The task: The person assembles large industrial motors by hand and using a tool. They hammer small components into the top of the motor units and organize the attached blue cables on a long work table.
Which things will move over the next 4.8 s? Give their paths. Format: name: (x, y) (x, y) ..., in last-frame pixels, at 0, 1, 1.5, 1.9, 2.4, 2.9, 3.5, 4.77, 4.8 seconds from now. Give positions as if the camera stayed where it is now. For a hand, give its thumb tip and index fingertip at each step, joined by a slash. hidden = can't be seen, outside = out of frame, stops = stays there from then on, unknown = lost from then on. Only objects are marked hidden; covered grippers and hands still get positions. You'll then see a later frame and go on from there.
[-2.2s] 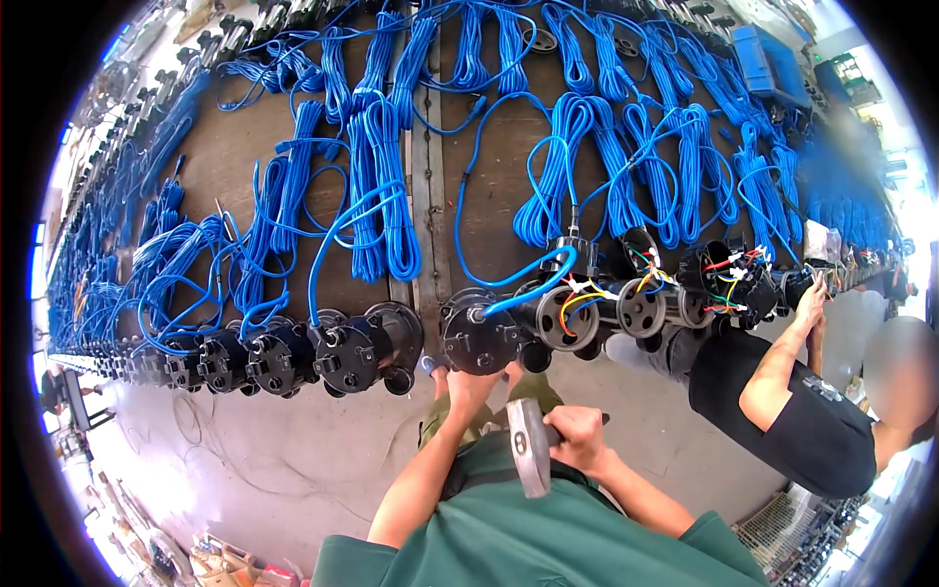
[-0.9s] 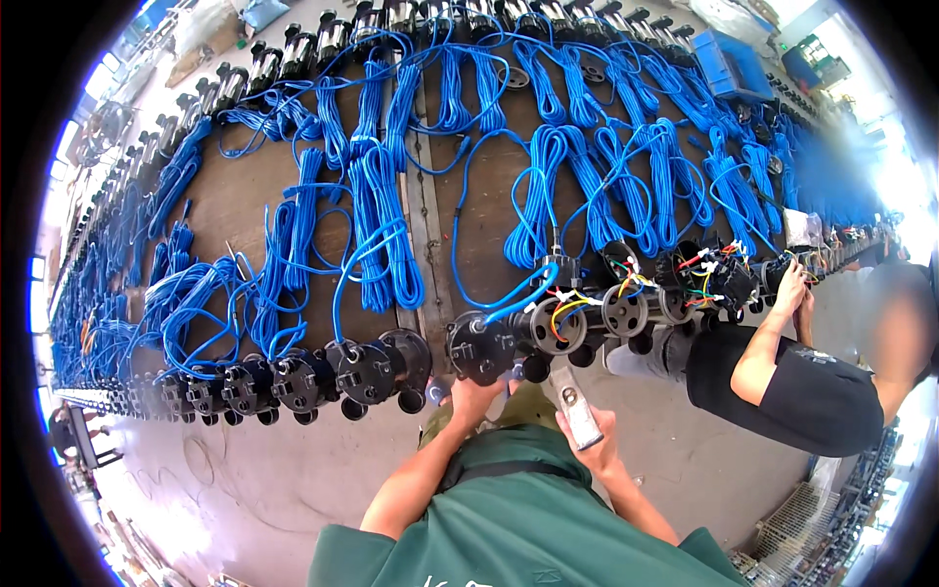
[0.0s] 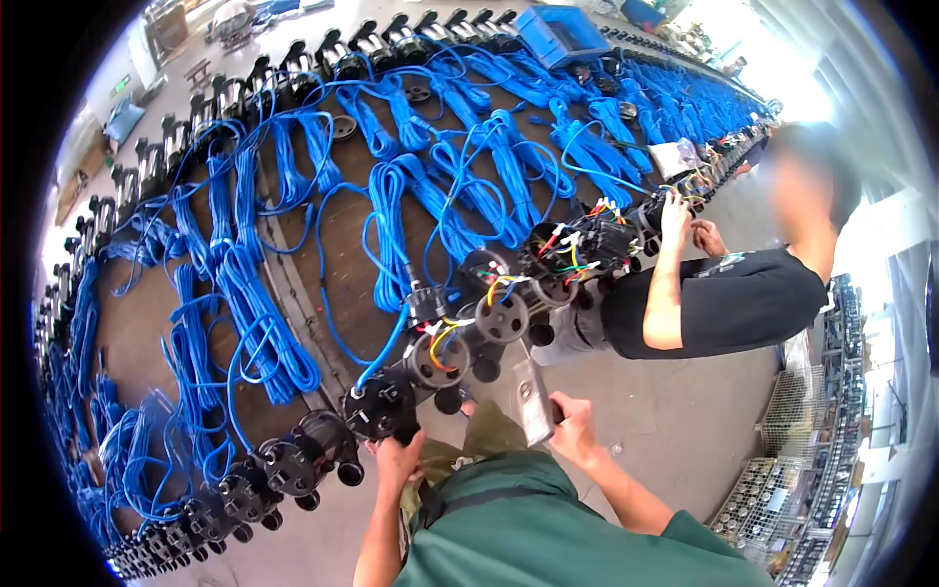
steel hammer with dark handle: (538, 404) (479, 398) (416, 426) (441, 389) (469, 394) (484, 383) (467, 395) (486, 390) (485, 390)
left hand: (419, 435)/(412, 448) (433, 437)/(424, 436) (430, 431)/(410, 418) (432, 430)/(411, 416) (430, 431)/(411, 421) (428, 430)/(408, 418) (428, 424)/(402, 415) (425, 438)/(411, 423) (424, 438)/(410, 424)
right hand: (541, 413)/(544, 407) (474, 420)/(484, 422) (427, 448)/(436, 424) (440, 417)/(450, 419) (468, 415)/(478, 423) (483, 399)/(489, 417) (466, 414)/(475, 420) (484, 414)/(495, 421) (483, 416)/(495, 422)

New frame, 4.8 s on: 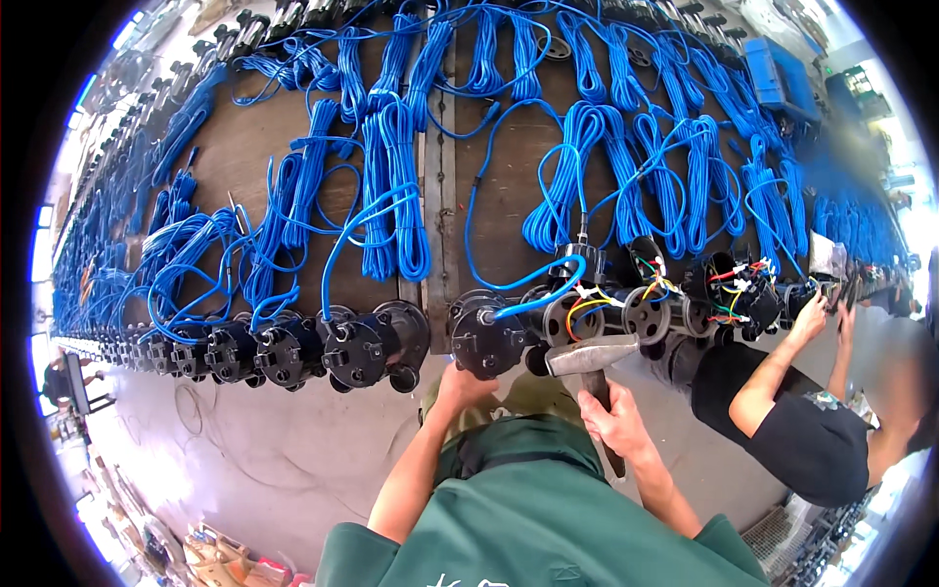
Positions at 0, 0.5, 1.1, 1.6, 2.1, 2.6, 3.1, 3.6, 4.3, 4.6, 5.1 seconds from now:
steel hammer with dark handle: (594, 371) (618, 367) (603, 374) (543, 344) (584, 349) (698, 317) (682, 300) (684, 322) (709, 287) (688, 324) (712, 330)
black motor cap with blue cable: (584, 264) (584, 264) (584, 264) (584, 264) (584, 264) (564, 260) (558, 244) (572, 263) (562, 254) (562, 265) (574, 265)
left hand: (494, 379)/(488, 358) (507, 368)/(486, 342) (502, 383)/(475, 359) (518, 351)/(469, 297) (521, 360)/(456, 298) (598, 241)/(576, 204) (601, 230)/(552, 189) (594, 250)/(564, 206) (577, 241)/(558, 209) (572, 248)/(557, 213) (577, 250)/(560, 216)
right hand: (580, 396)/(584, 407) (597, 386)/(591, 399) (589, 394)/(590, 408) (543, 377)/(565, 361) (586, 381)/(595, 366) (690, 328)/(697, 329) (674, 322)/(696, 313) (671, 339)/(684, 340) (695, 307)/(706, 309) (679, 343)/(702, 333) (686, 338)/(705, 310)

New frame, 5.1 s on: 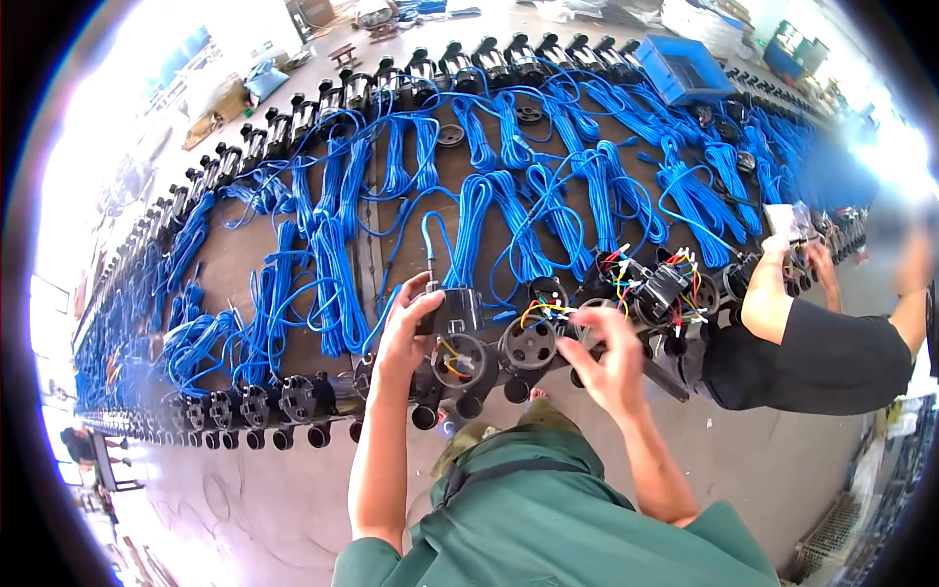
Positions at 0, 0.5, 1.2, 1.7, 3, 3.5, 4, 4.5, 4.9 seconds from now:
steel hammer with dark handle: (646, 367) (646, 367) (646, 367) (646, 367) (646, 367) (646, 367) (546, 371) (503, 361) (522, 342)
black motor cap with blue cable: (452, 311) (491, 319) (490, 320) (490, 341) (454, 360) (462, 372) (464, 373) (468, 368) (469, 357)
left hand: (434, 297)/(433, 276) (430, 311)/(444, 303) (480, 349)/(463, 338) (514, 374)/(439, 326) (459, 359)/(449, 335) (454, 367)/(442, 344) (463, 372)/(447, 344) (472, 368)/(451, 340) (479, 357)/(451, 330)
right hand: (556, 346)/(579, 315) (468, 274)/(463, 281) (477, 270)/(475, 279) (486, 289)/(482, 298) (450, 335)/(438, 328) (640, 372)/(644, 350) (550, 409)/(554, 404) (523, 390)/(534, 377) (536, 373)/(558, 368)

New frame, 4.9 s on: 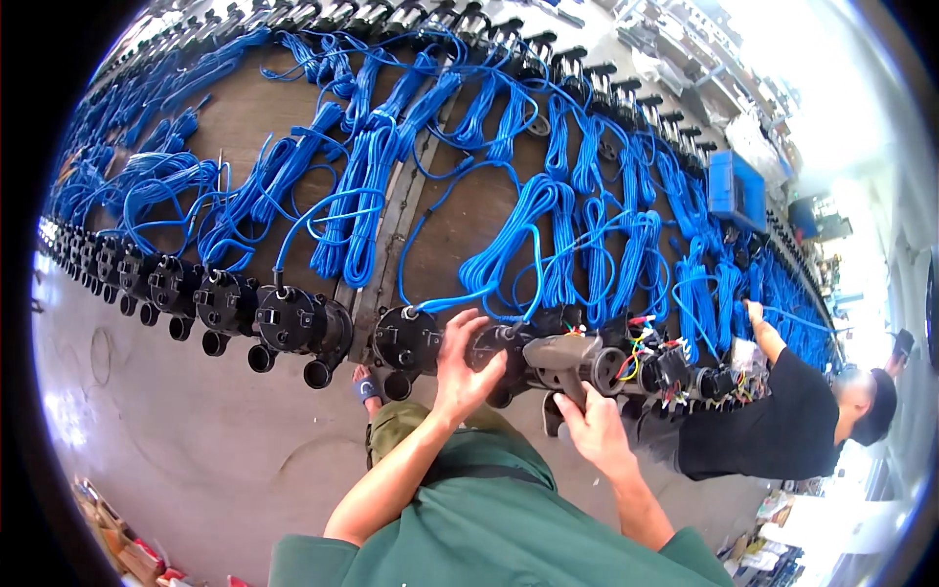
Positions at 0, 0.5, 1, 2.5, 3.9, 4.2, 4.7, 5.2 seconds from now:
steel hammer with dark handle: (566, 365) (518, 361) (566, 357) (608, 433) (539, 415) (624, 395) (641, 396) (599, 401)
left hand: (504, 357)/(485, 318) (513, 388)/(488, 324) (512, 381)/(485, 321) (465, 412)/(442, 385) (457, 407)/(453, 393) (460, 397)/(454, 384) stops
right hand: (558, 397)/(572, 398) (528, 394)/(537, 389) (560, 402)/(561, 399) (570, 449)/(570, 456) (529, 440)/(529, 461) (611, 419)/(591, 442) (629, 418)/(606, 444) (579, 422)/(582, 446)

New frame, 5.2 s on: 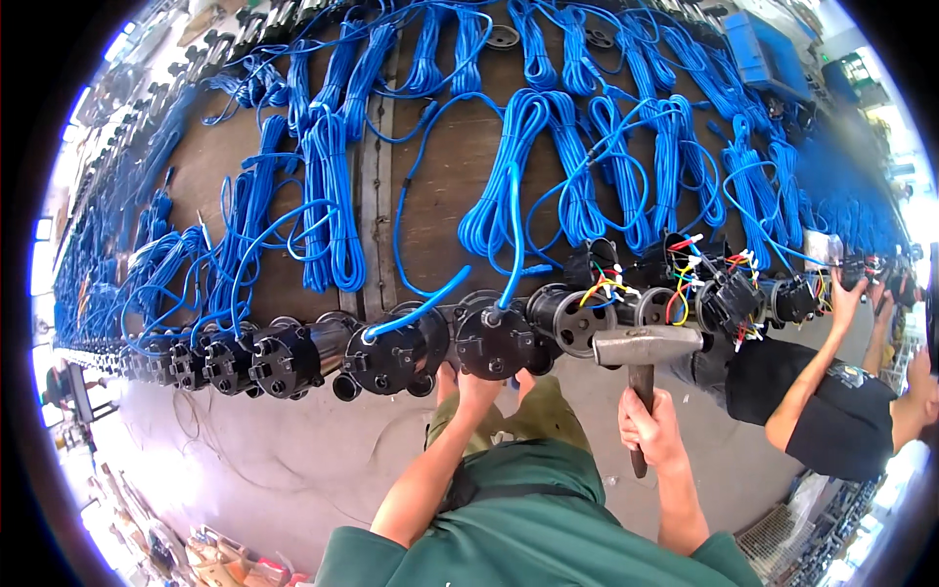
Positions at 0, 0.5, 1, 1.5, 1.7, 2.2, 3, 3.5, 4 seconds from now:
steel hammer with dark handle: (644, 367) (610, 380) (599, 388) (627, 404) (612, 408) (719, 394) (743, 314) (758, 323) (758, 323)
black motor cap with blue cable: (594, 264) (594, 264) (594, 264) (594, 264) (594, 264) (594, 264) (578, 253) (580, 227) (617, 244)
left hand: (510, 366)/(496, 349) (517, 376)/(502, 356) (517, 379)/(494, 353) (476, 403)/(455, 379) (456, 409)/(438, 422) (633, 392)/(614, 384) (598, 202)/(574, 185) (565, 233)/(572, 218) (592, 266)/(594, 287)
right hand: (624, 392)/(632, 419) (591, 408)/(598, 428) (581, 417)/(592, 436) (599, 420)/(605, 408) (590, 427)/(598, 411) (697, 404)/(690, 420) (722, 346)/(742, 332) (684, 292)/(667, 274) (626, 179)/(589, 197)

